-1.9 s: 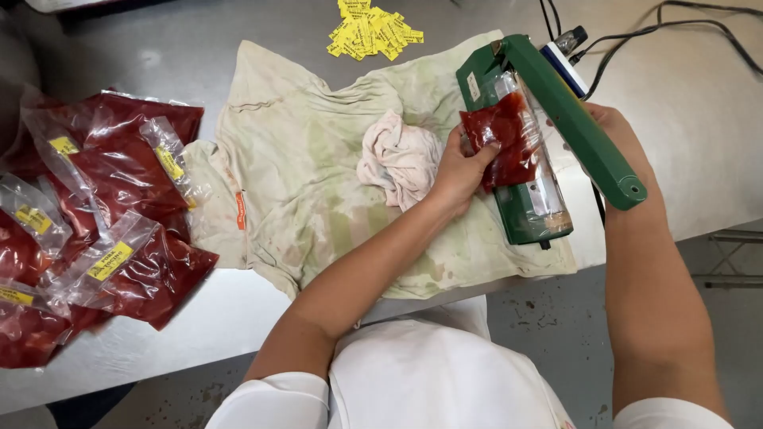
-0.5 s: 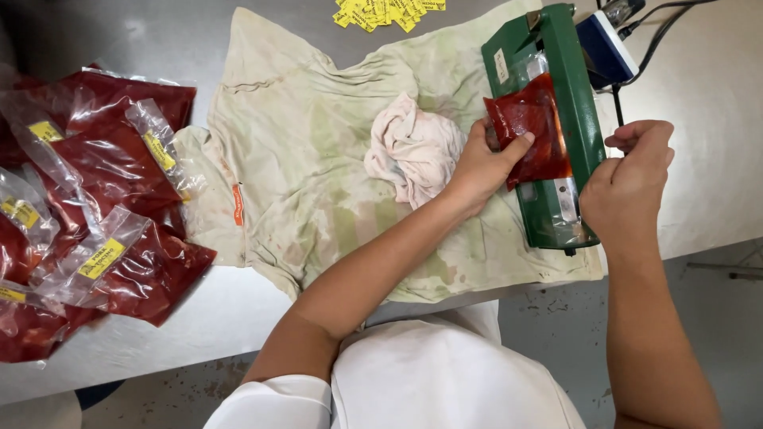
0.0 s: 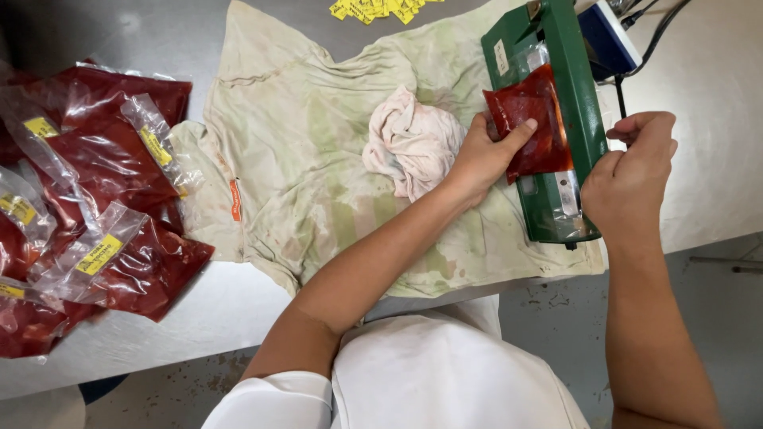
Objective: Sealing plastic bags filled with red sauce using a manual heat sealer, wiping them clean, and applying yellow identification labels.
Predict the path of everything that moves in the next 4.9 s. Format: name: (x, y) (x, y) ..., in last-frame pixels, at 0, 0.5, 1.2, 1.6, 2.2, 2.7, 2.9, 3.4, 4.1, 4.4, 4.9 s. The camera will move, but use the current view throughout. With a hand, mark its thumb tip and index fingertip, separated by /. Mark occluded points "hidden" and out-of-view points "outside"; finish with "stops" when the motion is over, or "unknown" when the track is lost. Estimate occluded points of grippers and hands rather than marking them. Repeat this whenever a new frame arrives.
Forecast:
green heat sealer: (550, 123) (544, 154) stops
plastic bag of red sauce: (529, 124) (523, 117) (349, 208) (343, 219) (338, 218) (319, 215) (320, 215) (318, 215) (340, 218) stops
pale pink wiping rag: (412, 143) (412, 143) (412, 143) (412, 143) (397, 152) (374, 254) (390, 252) (417, 254) (456, 234) stops
left hand: (532, 120)/(510, 112) (518, 104)/(514, 94) (328, 200)/(316, 186) (342, 217)/(341, 177) (344, 221)/(345, 179) (326, 276)/(327, 275) (325, 276)/(333, 266) (324, 276)/(329, 267) (355, 219)/(346, 172) stops
right hand: (630, 167)/(621, 135) (732, 109)/(723, 80) (394, 212)/(395, 221) (379, 228)/(379, 245) (392, 169)/(397, 120) (367, 298)/(353, 271) (413, 287)/(408, 273) (428, 280)/(411, 253) (429, 244)/(437, 224) stops

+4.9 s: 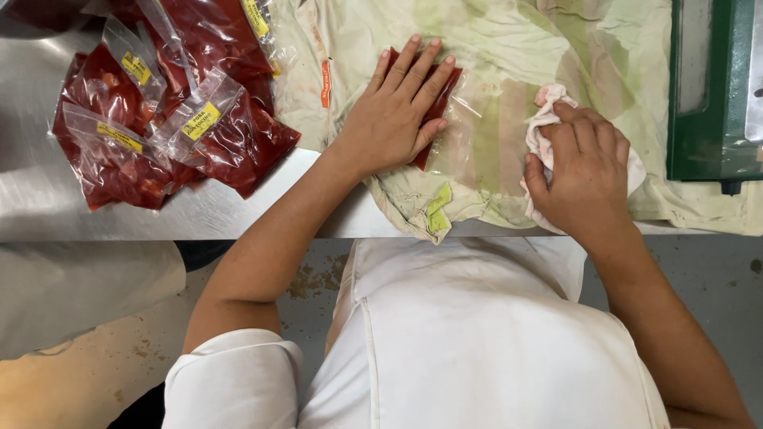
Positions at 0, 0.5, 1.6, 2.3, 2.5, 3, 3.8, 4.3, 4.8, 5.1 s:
plastic bag of red sauce: (434, 113) (435, 111) (418, 105) (419, 104) (417, 103) (417, 104) (418, 103) (416, 97) stops
pale pink wiping rag: (566, 151) (566, 150) (534, 120) (524, 132) (522, 145) (515, 159) (511, 186) (502, 175) stops
left hand: (452, 121)/(453, 59) (447, 123)/(451, 60) (447, 166)/(441, 163) (456, 145)/(440, 146) (447, 159)/(435, 152) (451, 160)/(445, 152) (450, 161)/(441, 159) (437, 138)/(429, 138) (429, 134)/(421, 133) (430, 131)/(422, 132)
right hand: (536, 154)/(546, 135) (537, 153)/(546, 134) (528, 142)/(526, 108) (509, 138)/(525, 100) (525, 130)/(524, 112) (520, 147)/(515, 131) (513, 171)/(502, 157) (473, 175)/(455, 154) (468, 157)/(452, 123) (474, 164)/(447, 137)

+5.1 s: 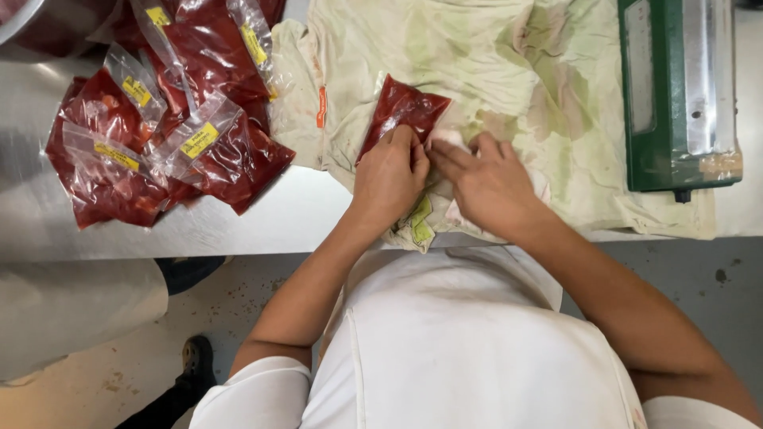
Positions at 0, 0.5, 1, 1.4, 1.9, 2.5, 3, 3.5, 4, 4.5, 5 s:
plastic bag of red sauce: (407, 117) (406, 119) (405, 131) (404, 132) (404, 130) (403, 129) (425, 135) (430, 132) (429, 133) (404, 129) (405, 129)
pale pink wiping rag: (483, 185) (475, 205) (465, 200) (465, 201) (461, 197) (453, 173) (471, 182) (449, 157) (458, 170) stops
left hand: (419, 150)/(411, 151) (416, 161)/(414, 156) (400, 214)/(414, 193) (399, 213)/(413, 190) (394, 215)/(410, 189) (396, 203)/(408, 189) (423, 136)/(439, 104) (437, 142)/(447, 95) (437, 143)/(448, 92) (451, 195)/(428, 187) (429, 183)/(424, 185)
right hand: (460, 179)/(434, 155) (470, 188)/(436, 170) (463, 193)/(433, 169) (466, 194)/(431, 191) (464, 190)/(426, 193) (467, 177)/(435, 156) (532, 166)/(509, 136) (485, 139)/(507, 112) (485, 118)/(491, 120) unknown

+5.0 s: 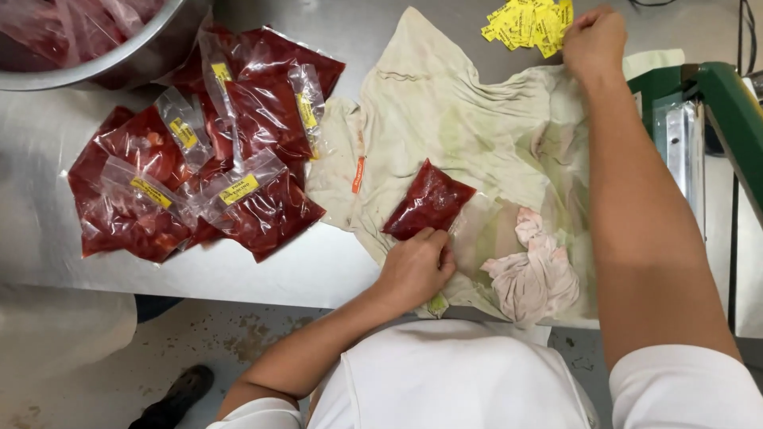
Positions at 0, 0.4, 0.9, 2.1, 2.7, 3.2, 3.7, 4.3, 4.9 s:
green heat sealer: (697, 155) (697, 155) (697, 155) (697, 155) (697, 155) (697, 155) (697, 155) (730, 183) (696, 187)
plastic bag of red sauce: (432, 204) (432, 203) (432, 204) (436, 204) (440, 206) (569, 263) (667, 192) (651, 189) (645, 192)
small yellow label: hidden (478, 240) (463, 245) (461, 237) (462, 222) (616, 260) (719, 190) (700, 188) (693, 186)
left hand: (448, 256)/(443, 257) (453, 248)/(445, 249) (449, 242)/(444, 245) (449, 244)/(444, 247) (433, 244)/(436, 229) (538, 253)/(549, 234) (653, 193)/(639, 167) (639, 192)/(629, 171) (621, 194)/(612, 172)
right hand: (578, 26)/(577, 27) (498, 220)/(487, 212) (470, 241)/(475, 231) (463, 219)/(467, 227) (460, 226)/(459, 231) (625, 272)/(628, 283) outside (759, 248)/outside (758, 249)/(760, 208)

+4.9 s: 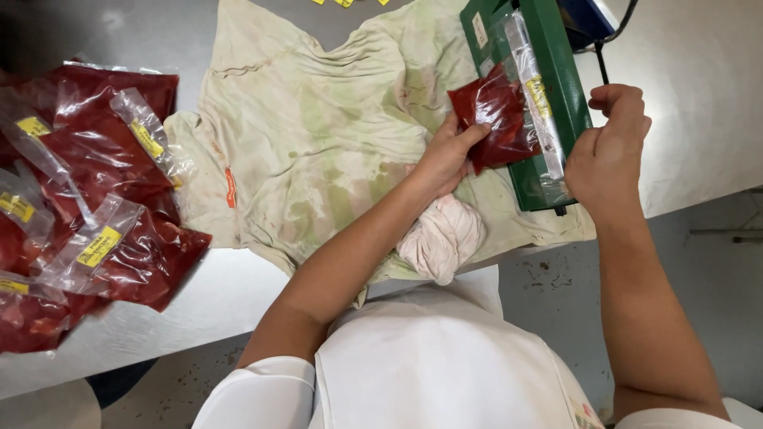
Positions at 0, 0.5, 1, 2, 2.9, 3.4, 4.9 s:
plastic bag of red sauce: (501, 117) (499, 117) (465, 114) (348, 264) (139, 69) stops
plastic bag of red sauce: hidden hidden hidden hidden outside outside (378, 206)
small yellow label: (539, 97) (538, 95) (503, 113) hidden (116, 83) stops
left hand: (487, 124)/(481, 104) (490, 118)/(484, 102) (453, 122)/(445, 95) (319, 274)/(315, 268) (117, 120)/(119, 125) outside (344, 200)/(351, 196)
right hand: (604, 140)/(594, 100) (607, 134)/(594, 99) (586, 120)/(587, 83) (352, 261)/(361, 257) (433, 219)/(425, 211) (429, 225)/(421, 217) (419, 186)/(414, 182)

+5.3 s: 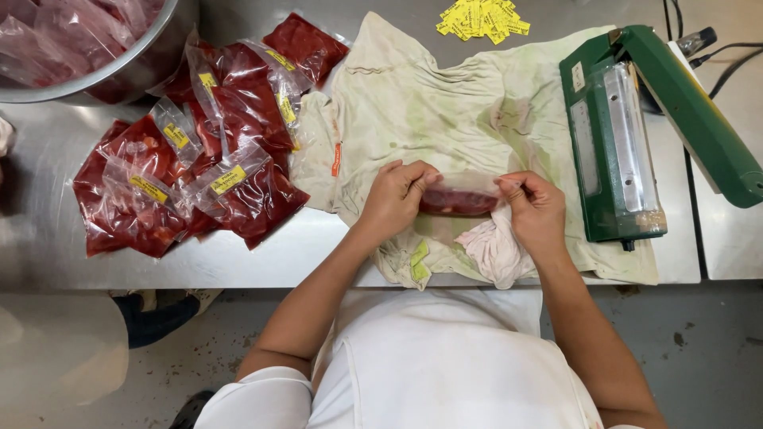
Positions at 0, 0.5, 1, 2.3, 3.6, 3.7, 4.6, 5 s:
plastic bag of red sauce: (460, 198) (462, 202) (461, 197) (471, 207) (463, 211) (461, 214) (468, 213) (459, 205)
pale pink wiping rag: (496, 248) (496, 248) (513, 231) (532, 202) (494, 138) (488, 142) stops
left hand: (436, 172)/(441, 181) (433, 182)/(435, 191) (431, 183)/(433, 187) (438, 206)/(446, 205) (434, 201)/(440, 204) (432, 201)/(438, 203) (432, 206)/(432, 214) (437, 205)/(420, 161)
right hand: (504, 177)/(498, 180) (503, 185)/(505, 180) (558, 217)/(564, 217) (535, 210)/(543, 176) (511, 138)/(511, 114) (494, 162)/(491, 135) (501, 220)/(503, 189) (490, 205)/(490, 208)

